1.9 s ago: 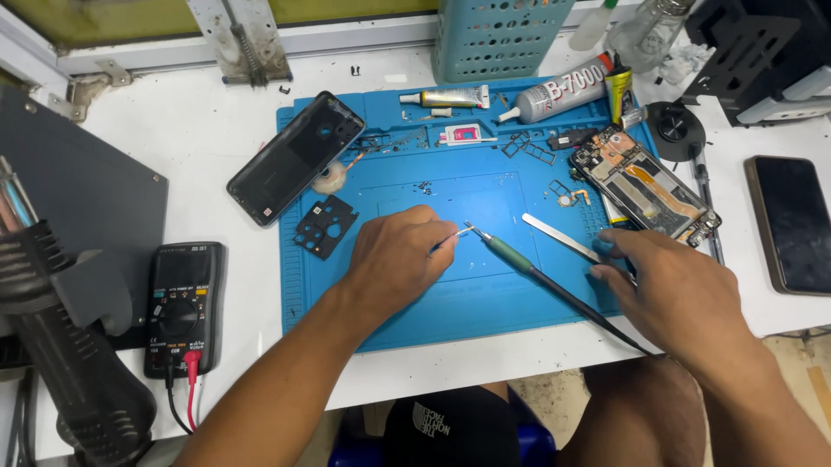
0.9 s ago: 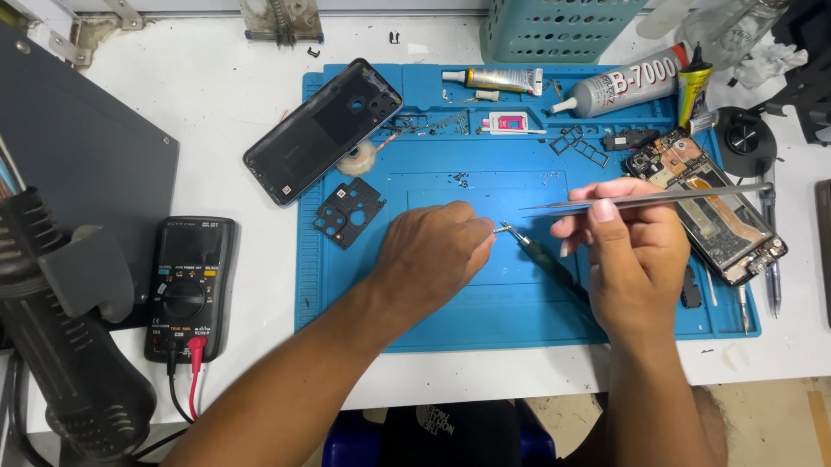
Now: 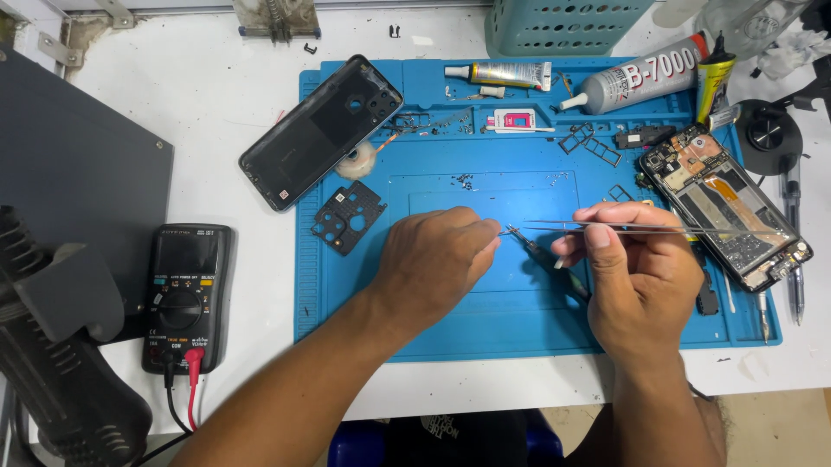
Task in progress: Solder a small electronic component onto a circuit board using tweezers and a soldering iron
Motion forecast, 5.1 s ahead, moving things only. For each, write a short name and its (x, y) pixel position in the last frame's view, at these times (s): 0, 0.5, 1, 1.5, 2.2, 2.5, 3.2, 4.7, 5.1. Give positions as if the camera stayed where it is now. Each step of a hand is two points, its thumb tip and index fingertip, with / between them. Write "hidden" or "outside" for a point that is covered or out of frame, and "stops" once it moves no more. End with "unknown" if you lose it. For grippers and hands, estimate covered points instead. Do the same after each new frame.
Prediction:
long silver tweezers: (641, 228) (645, 231) (643, 224) (638, 224) (630, 223) (627, 218) (634, 207) (621, 210) (622, 207)
right hand: (601, 225)/(602, 217) (595, 224)/(601, 218) (596, 217)/(601, 221) (594, 218)/(602, 221) (590, 220)/(598, 221) (589, 218)/(600, 212) (604, 232)/(622, 207) (593, 232)/(606, 215) (593, 229)/(606, 214)

